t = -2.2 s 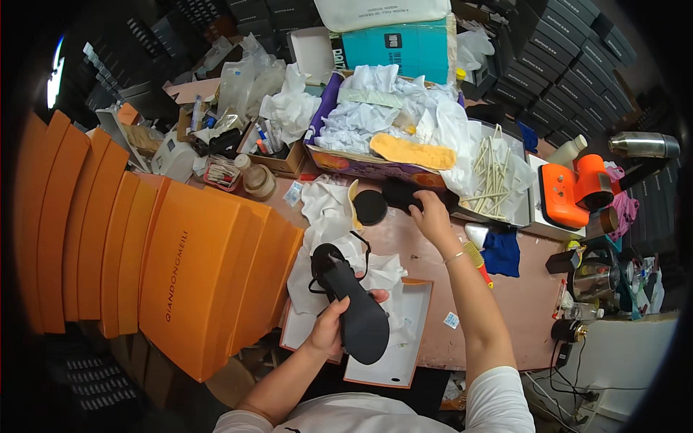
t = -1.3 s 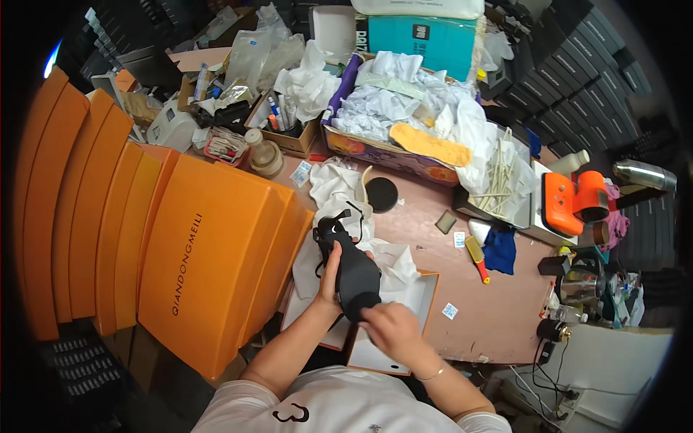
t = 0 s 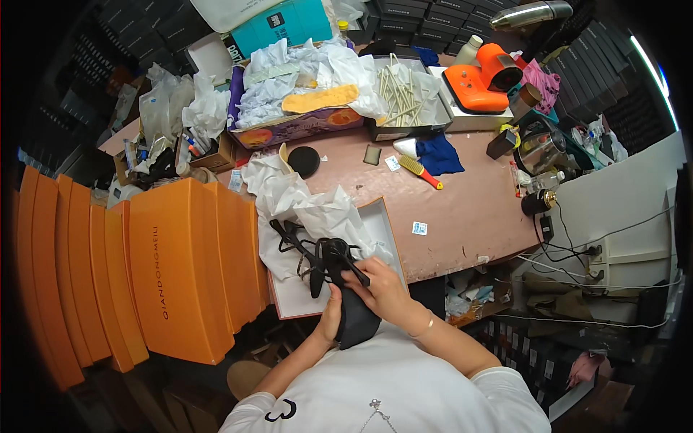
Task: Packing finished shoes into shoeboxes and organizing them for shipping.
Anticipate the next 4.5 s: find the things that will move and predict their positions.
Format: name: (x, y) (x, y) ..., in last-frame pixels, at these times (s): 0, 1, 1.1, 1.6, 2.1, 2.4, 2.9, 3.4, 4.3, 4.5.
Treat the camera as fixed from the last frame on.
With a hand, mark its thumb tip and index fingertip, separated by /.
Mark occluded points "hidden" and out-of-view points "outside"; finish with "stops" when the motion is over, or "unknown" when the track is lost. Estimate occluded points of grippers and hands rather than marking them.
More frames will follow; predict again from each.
black strappy high-heeled sandal: (349, 294) (327, 265) (337, 275) (368, 303) (358, 299) (349, 284) (341, 251) (375, 245) stops
black strappy high-heeled sandal: (302, 255) (302, 255) (302, 255) (302, 255) (302, 255) (302, 255) (302, 255) (294, 252) (231, 231) (293, 257)
black oblong polishing sponge: (355, 285) (339, 309) (346, 260) (382, 264) (365, 272) (357, 245) (412, 218) (401, 224) (324, 264) (316, 252)
left hand: (329, 282)/(365, 274) (304, 244)/(334, 237) (314, 248)/(341, 240) (368, 320)/(378, 317) (352, 311)/(370, 299) (344, 283)/(363, 276) (330, 231)/(356, 229) (306, 246)/(310, 253) (264, 238)/(294, 224) (300, 252)/(321, 246)
right hand: (349, 286)/(346, 276) (346, 316)/(340, 311) (354, 272)/(350, 264) (400, 278)/(386, 269) (378, 284)/(369, 273) (372, 267)/(362, 255) (412, 214)/(413, 201) (401, 222)/(401, 210) (340, 272)/(326, 257) (317, 259)/(310, 251)

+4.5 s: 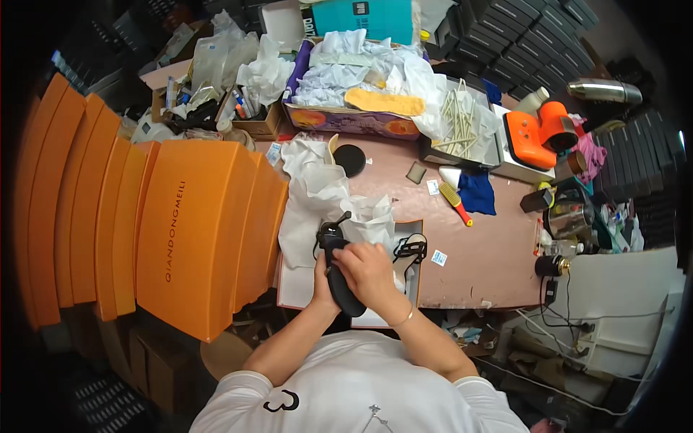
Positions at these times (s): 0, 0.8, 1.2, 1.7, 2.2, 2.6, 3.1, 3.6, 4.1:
black strappy high-heeled sandal: (339, 271) (356, 290) (356, 301) (355, 300) (339, 292) (338, 272) (330, 253) (335, 247) (329, 244)
black oblong polishing sponge: (342, 257) (358, 271) (360, 321) (409, 255) (384, 247) (342, 259) (375, 285) (345, 279) (424, 190)
left hand: (322, 249)/(345, 250) (350, 295)/(371, 283) (345, 310)/(366, 295) (342, 330)/(364, 310) (324, 306)/(359, 290) (318, 262)/(347, 257) (305, 227)/(347, 225) (315, 226)/(348, 225) (301, 220)/(341, 217)
right hand: (340, 264)/(336, 254) (365, 301)/(359, 285) (374, 337)/(363, 328) (420, 278)/(409, 261) (393, 270)/(386, 251) (342, 292)/(333, 267) (388, 310)/(380, 287) (355, 308)/(346, 288) (396, 238)/(412, 202)

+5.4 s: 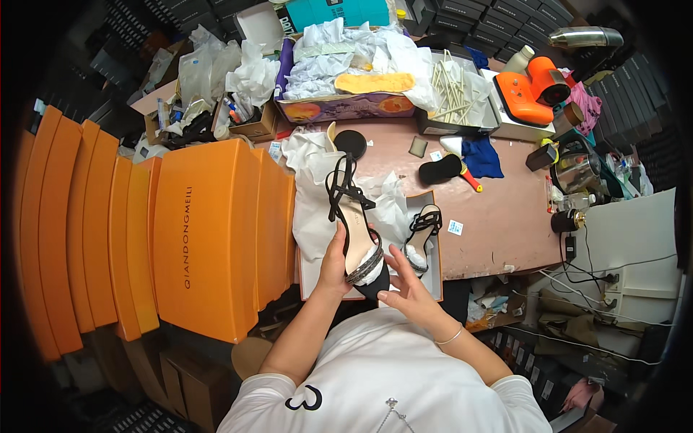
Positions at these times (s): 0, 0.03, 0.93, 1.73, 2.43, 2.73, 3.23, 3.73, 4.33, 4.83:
black strappy high-heeled sandal: (356, 229) (356, 229) (366, 238) (392, 240) (399, 262) (429, 242) (450, 240) (439, 252) (407, 251) (426, 272)
white shoe dust bag: (315, 206) (315, 206) (315, 206) (315, 206) (315, 206) (326, 207) (363, 173) (351, 194) (365, 216) (359, 216)
left hand: (336, 222)/(368, 224) (335, 222)/(367, 223) (342, 228)/(377, 228) (385, 259)/(381, 236) (394, 274)/(409, 249) (303, 168)/(297, 162) (340, 161)/(333, 153) (341, 216)/(336, 213) (340, 209)/(340, 195) (393, 259)/(400, 235)
right hand: (382, 294)/(392, 246) (380, 294)/(395, 244) (373, 291)/(359, 266) (406, 289)/(400, 278) (414, 306)/(385, 260) (459, 265)/(422, 252) (483, 254)/(448, 251) (480, 278)/(439, 281) (430, 245)/(398, 242) (438, 261)/(404, 252)

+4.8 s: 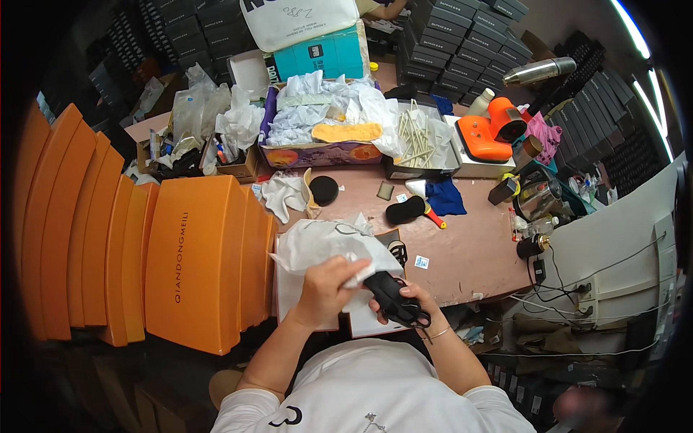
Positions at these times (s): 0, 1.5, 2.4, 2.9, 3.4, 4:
black strappy high-heeled sandal: (392, 296) (336, 253) (320, 266) (319, 274) (338, 271) (332, 279)
black oblong polishing sponge: (405, 210) (397, 216) (334, 292) (323, 279) hidden hidden
white shoe dust bag: (330, 247) (300, 266) stops
left hand: (361, 283)/(366, 261) (310, 235)/(338, 237) (292, 261)/(327, 261) (287, 271)/(323, 262) (311, 261)/(326, 257) (296, 265)/(319, 260)
right hand: (402, 284)/(371, 279) (407, 220)/(394, 208) (341, 298)/(330, 289) (324, 288)/(314, 276) (350, 280)/(337, 270) (327, 268)/(324, 260)

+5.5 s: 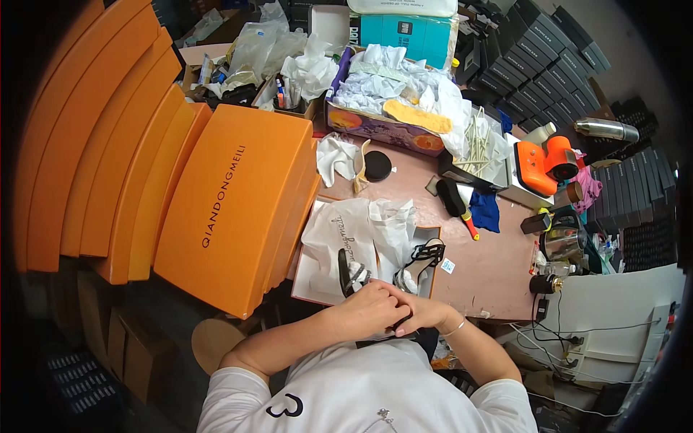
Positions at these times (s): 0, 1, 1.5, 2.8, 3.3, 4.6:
black strappy high-heeled sandal: (417, 267) (417, 267) (417, 267) (417, 267) (406, 276) (388, 285)
black strappy high-heeled sandal: (365, 288) (403, 286) (412, 305) hidden hidden hidden
white shoe dust bag: (338, 233) (358, 235) (364, 242) (458, 324) (471, 320) (411, 274)
white shoe dust bag: (392, 227) (392, 227) (392, 227) (392, 227) (404, 236) (381, 231)
left hand: (393, 317)/(403, 308) (357, 241)/(362, 229) (388, 290)/(404, 274) (411, 267)/(405, 230) (419, 271)/(415, 262) (366, 229)/(360, 196)
right hand: (396, 333)/(373, 283) (430, 286)/(399, 293) (419, 282)/(397, 274) (478, 328)/(472, 314) (474, 328)/(478, 314) (395, 305)/(411, 269)

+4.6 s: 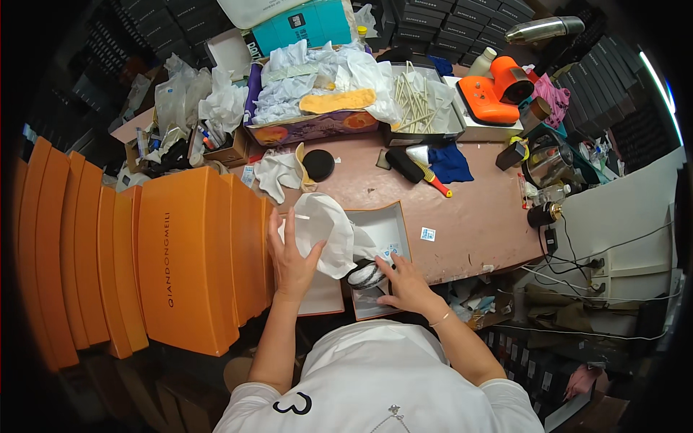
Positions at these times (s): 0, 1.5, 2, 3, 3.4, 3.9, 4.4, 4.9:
black strappy high-heeled sandal: (370, 275) (400, 290) (361, 295) hidden hidden hidden hidden hidden
white shoe dust bag: (328, 232) (342, 232) (323, 240) (380, 240) (314, 256) (395, 264) (373, 244) (377, 253)
left hand: (315, 235)/(291, 208) (325, 222)/(324, 212) (300, 260)/(305, 244) (387, 323)/(389, 296) (298, 279)/(279, 246) (379, 252)/(358, 204) (367, 290)/(375, 274) (371, 271)/(378, 270)
right hand: (382, 293)/(384, 254) (414, 281)/(389, 290) (352, 288)/(342, 286) (374, 225)/(362, 213) (325, 298)/(322, 277) (399, 300)/(399, 274) (384, 260)/(397, 235) (395, 247)/(386, 239)

